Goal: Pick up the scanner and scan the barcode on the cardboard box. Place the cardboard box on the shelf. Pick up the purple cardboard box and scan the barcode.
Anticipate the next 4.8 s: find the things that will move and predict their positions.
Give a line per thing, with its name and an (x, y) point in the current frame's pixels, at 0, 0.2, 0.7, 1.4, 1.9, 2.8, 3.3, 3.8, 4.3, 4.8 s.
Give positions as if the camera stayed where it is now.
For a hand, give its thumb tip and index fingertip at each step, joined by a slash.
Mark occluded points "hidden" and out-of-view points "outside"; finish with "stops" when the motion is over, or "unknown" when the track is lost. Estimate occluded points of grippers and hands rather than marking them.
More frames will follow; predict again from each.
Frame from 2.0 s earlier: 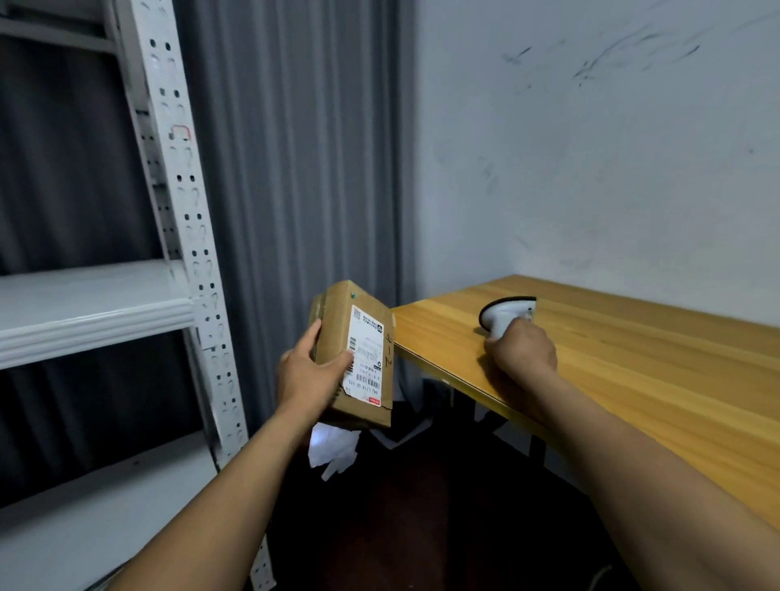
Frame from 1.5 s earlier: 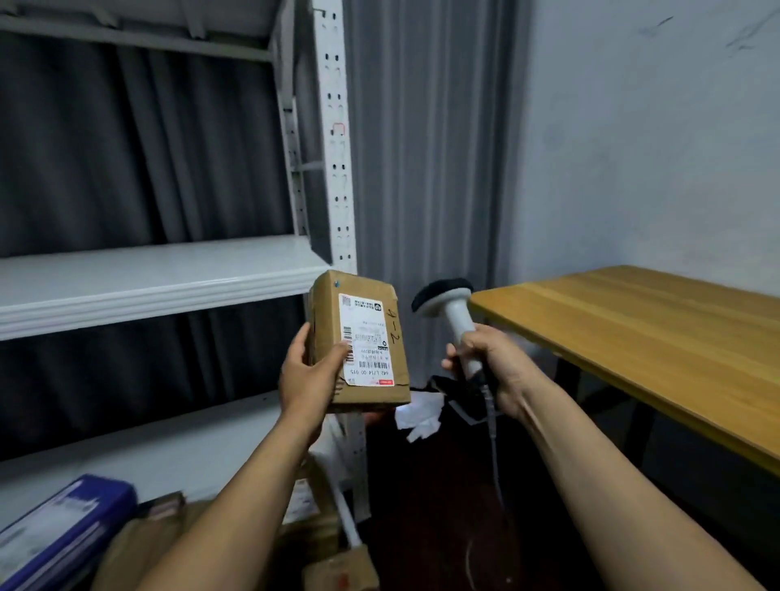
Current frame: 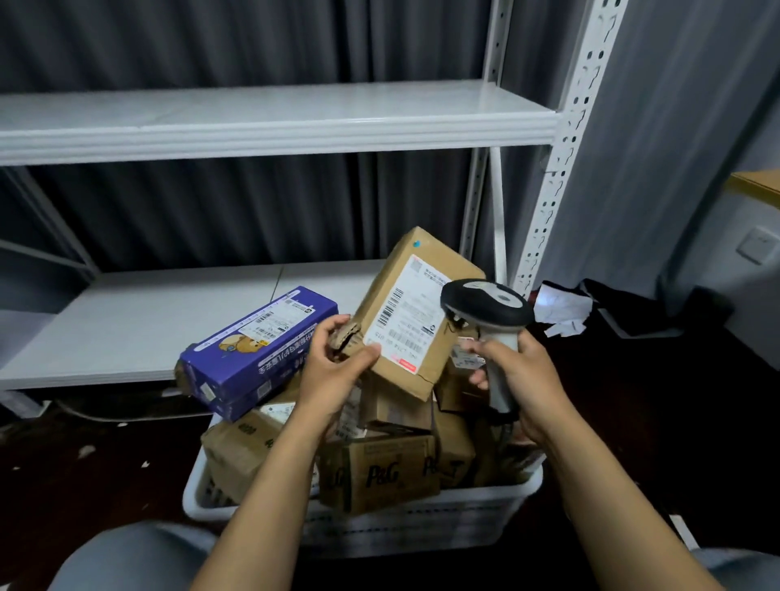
black and white barcode scanner: (490, 323) (484, 333) (522, 323) (537, 296) (599, 91) (541, 59) (543, 102) (396, 280) (324, 312) (399, 294)
small brown cardboard box with red-marked label: (408, 311) (399, 322) (408, 343) (410, 309) (444, 104) (454, 78) stops
purple cardboard box with cartoon bear: (257, 350) (257, 350) (257, 350) (257, 350) (257, 350) (257, 350) (257, 350) (276, 336) (268, 344) (356, 304)
left hand: (383, 347)/(355, 316) (371, 336)/(349, 306) (368, 330)/(350, 308) (370, 302)/(350, 289) (414, 84)/(408, 103) (455, 81)/(434, 46) (422, 118)/(411, 70) (288, 327)/(267, 299) (261, 368)/(227, 325) (360, 357)/(285, 317)
right hand: (469, 343)/(474, 331) (475, 360)/(476, 341) (499, 343)/(517, 350) (510, 315)/(525, 330) (561, 123)/(571, 133) (522, 86)/(526, 95) (518, 132)/(529, 141) (389, 303)/(404, 309) (329, 336)/(343, 338) (392, 311)/(395, 306)

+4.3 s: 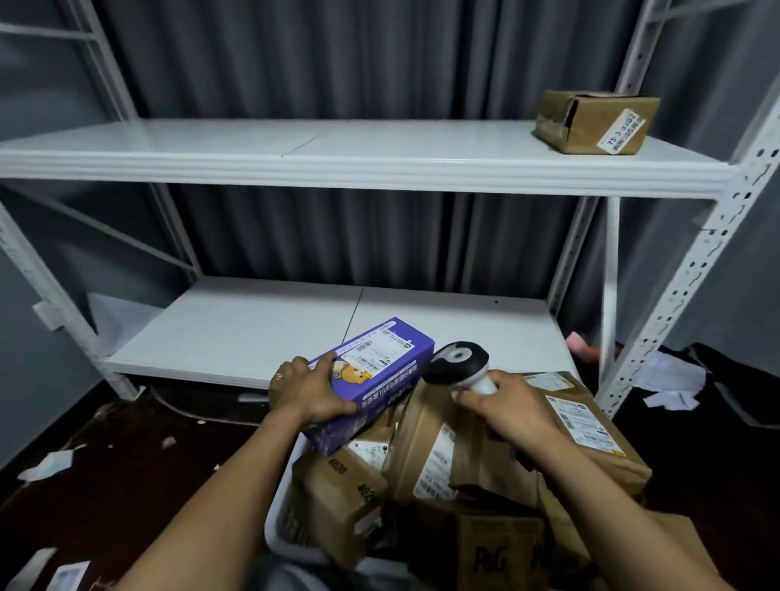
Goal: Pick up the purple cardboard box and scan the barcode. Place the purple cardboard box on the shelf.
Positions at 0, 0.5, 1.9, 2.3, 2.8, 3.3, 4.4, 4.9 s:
black and white barcode scanner: (462, 368) (566, 367) (762, 433) (744, 424) (758, 332) (756, 137) (685, 102) (675, 104)
purple cardboard box with cartoon bear: (366, 378) (506, 371) (550, 378) (549, 379) (555, 305) (616, 103) (555, 103) (553, 103)
left hand: (364, 406)/(330, 353) (497, 427)/(407, 362) (513, 436)/(458, 364) (517, 442)/(461, 369) (503, 347)/(456, 307) (548, 95)/(558, 119) (543, 132)/(549, 73) (536, 122)/(542, 64)
right hand: (451, 390)/(466, 395) (540, 379)/(544, 375) (721, 444)/(758, 484) (706, 437)/(736, 469) (714, 347)/(720, 371) (716, 158)/(734, 176) (667, 120)/(669, 132) (658, 120)/(658, 133)

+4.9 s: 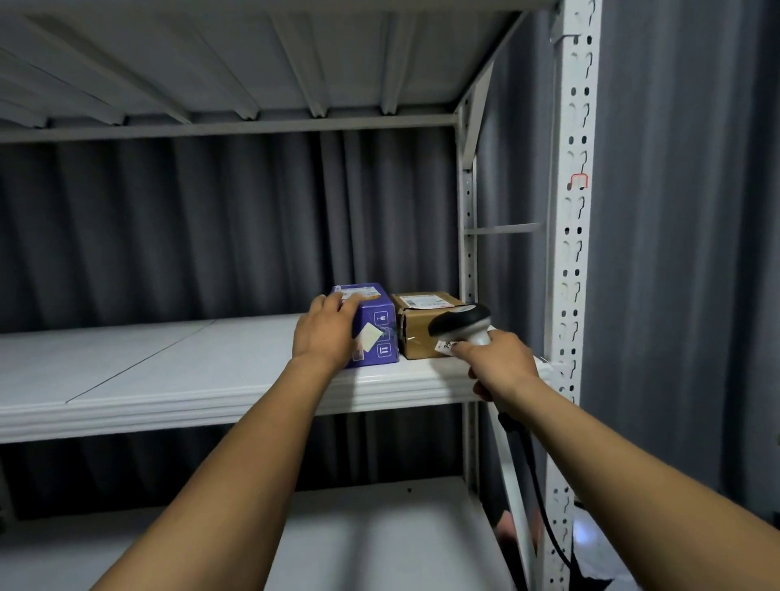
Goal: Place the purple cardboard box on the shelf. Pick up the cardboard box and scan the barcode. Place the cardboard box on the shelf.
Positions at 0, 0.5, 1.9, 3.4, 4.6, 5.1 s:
black and white barcode scanner: (466, 328) (493, 493) outside outside outside outside
left hand: (358, 341)/(354, 291) (332, 516)/(323, 448) outside outside outside outside
right hand: (455, 344)/(462, 352) (480, 529)/(495, 544) outside outside outside outside

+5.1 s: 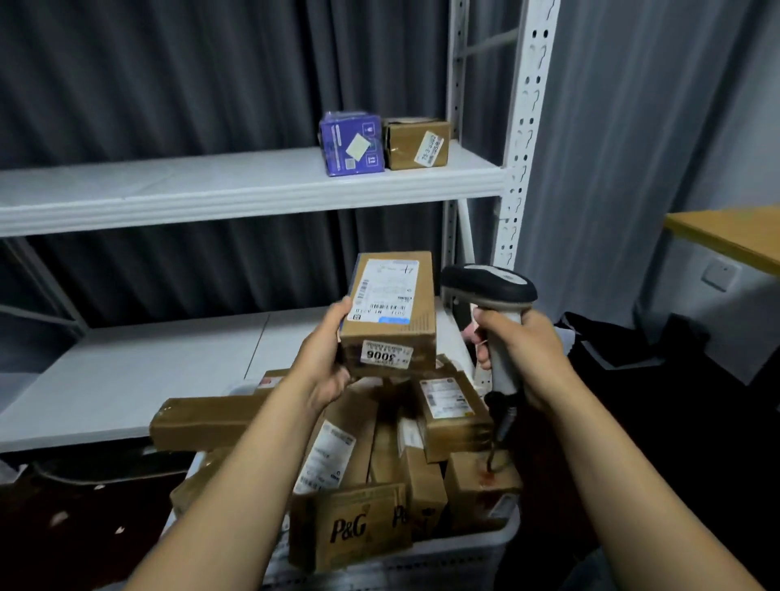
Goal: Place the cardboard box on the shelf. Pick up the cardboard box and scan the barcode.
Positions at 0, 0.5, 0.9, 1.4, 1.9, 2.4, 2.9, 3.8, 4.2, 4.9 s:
black and white barcode scanner: (494, 301) (509, 160) (490, 135) (491, 127) (473, 123) (465, 116) (457, 174) (469, 465) (446, 464) (463, 410)
brown cardboard box with 3006 sticker: (390, 312) (432, 175) (431, 159) (437, 153) (418, 149) (415, 147) (418, 141) stops
P&G cardboard box with green edge: (351, 525) hidden hidden hidden hidden hidden hidden (378, 524) (367, 501) (396, 450)
left hand: (350, 301)/(371, 309) (410, 146)/(425, 160) (412, 123)/(421, 143) (441, 155)/(408, 108) (417, 147)/(404, 118) (404, 158)/(398, 115) (391, 221)/(387, 181) (379, 559)/(370, 480) (354, 542)/(350, 451) (392, 513)/(355, 440)
right hand: (473, 311)/(471, 320) (491, 166)/(484, 175) (473, 141)/(474, 145) (473, 134)/(477, 132) (460, 133)/(464, 136) (455, 130)/(459, 136) (447, 195)/(454, 207) (463, 494)/(473, 483) (440, 490)/(447, 487) (443, 418)/(441, 412)

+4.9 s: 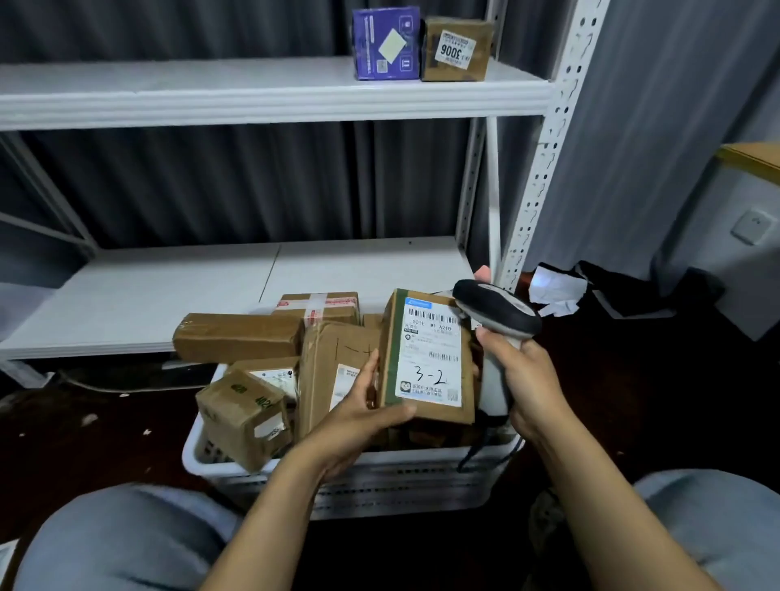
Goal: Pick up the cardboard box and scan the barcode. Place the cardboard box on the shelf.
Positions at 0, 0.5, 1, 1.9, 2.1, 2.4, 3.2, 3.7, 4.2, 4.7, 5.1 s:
black and white barcode scanner: (495, 324) (485, 327) (499, 323) (476, 143) (454, 44) (439, 7) (432, 14) (403, 72) (368, 273) (387, 299) (422, 280)
P&G cardboard box with green edge: (427, 357) (384, 362) (384, 353) (343, 183) (315, 88) (320, 57) (325, 47) stops
flat brown cardboard box marked 4-1: (335, 375) (335, 375) (335, 375) (335, 375) (335, 375) (335, 375) (335, 375) (335, 375) (332, 369) (337, 365) (327, 320)
left hand: (421, 411)/(381, 351) (390, 397)/(334, 344) (391, 385)/(331, 332) (314, 184)/(295, 181) (282, 55)/(292, 71) (294, 7)/(298, 33) (308, 51)/(307, 16) (309, 96)/(309, 59) (305, 344)/(297, 323) (342, 371)/(310, 323) (309, 316)/(284, 305)
right hand: (474, 331)/(472, 326) (469, 340)/(475, 351) (480, 335)/(489, 348) (452, 159)/(464, 179) (432, 72)/(440, 84) (422, 34)/(434, 43) (426, 36)/(429, 38) (400, 100)/(408, 105) (367, 294)/(376, 294) (383, 317)/(392, 318) (412, 297)/(414, 300)

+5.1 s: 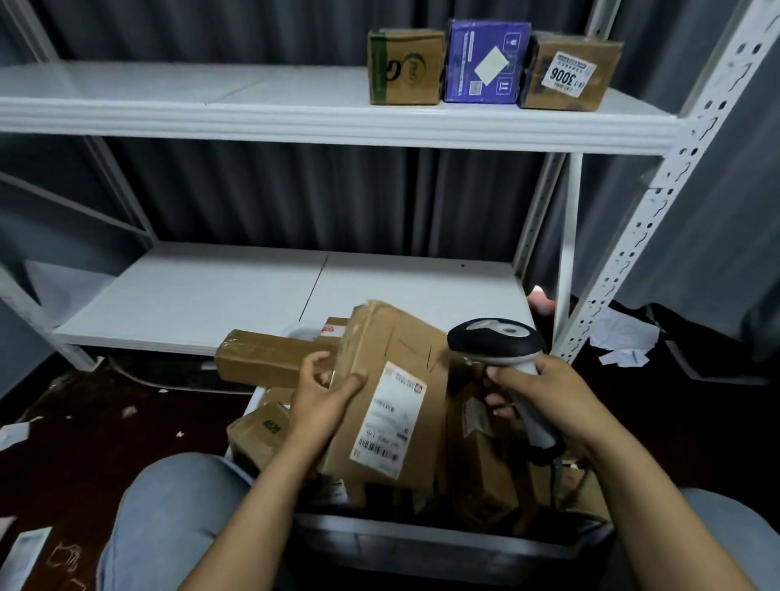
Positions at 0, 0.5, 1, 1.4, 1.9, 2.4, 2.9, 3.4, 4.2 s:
black and white barcode scanner: (501, 353) (528, 340) (519, 343) (521, 347) (518, 341) (498, 259) (470, 63) (459, 64) (465, 43)
flat brown cardboard box marked 4-1: (388, 396) (429, 340) (360, 307) (349, 297) (356, 295) (344, 257) (305, 107) (310, 45) (313, 51)
left hand: (362, 372)/(335, 353) (412, 385)/(367, 317) (373, 364)/(326, 337) (361, 348)/(318, 331) (363, 350)/(326, 330) (313, 277)/(288, 271) (247, 80)/(265, 94) (299, 50)/(261, 6) (334, 84)/(335, 33)
right hand: (487, 372)/(488, 374) (508, 353)/(507, 340) (503, 360)/(515, 375) (505, 365)/(518, 379) (502, 360)/(513, 373) (477, 278)/(488, 290) (454, 93)/(467, 106) (447, 91)/(460, 98) (456, 64)/(462, 72)

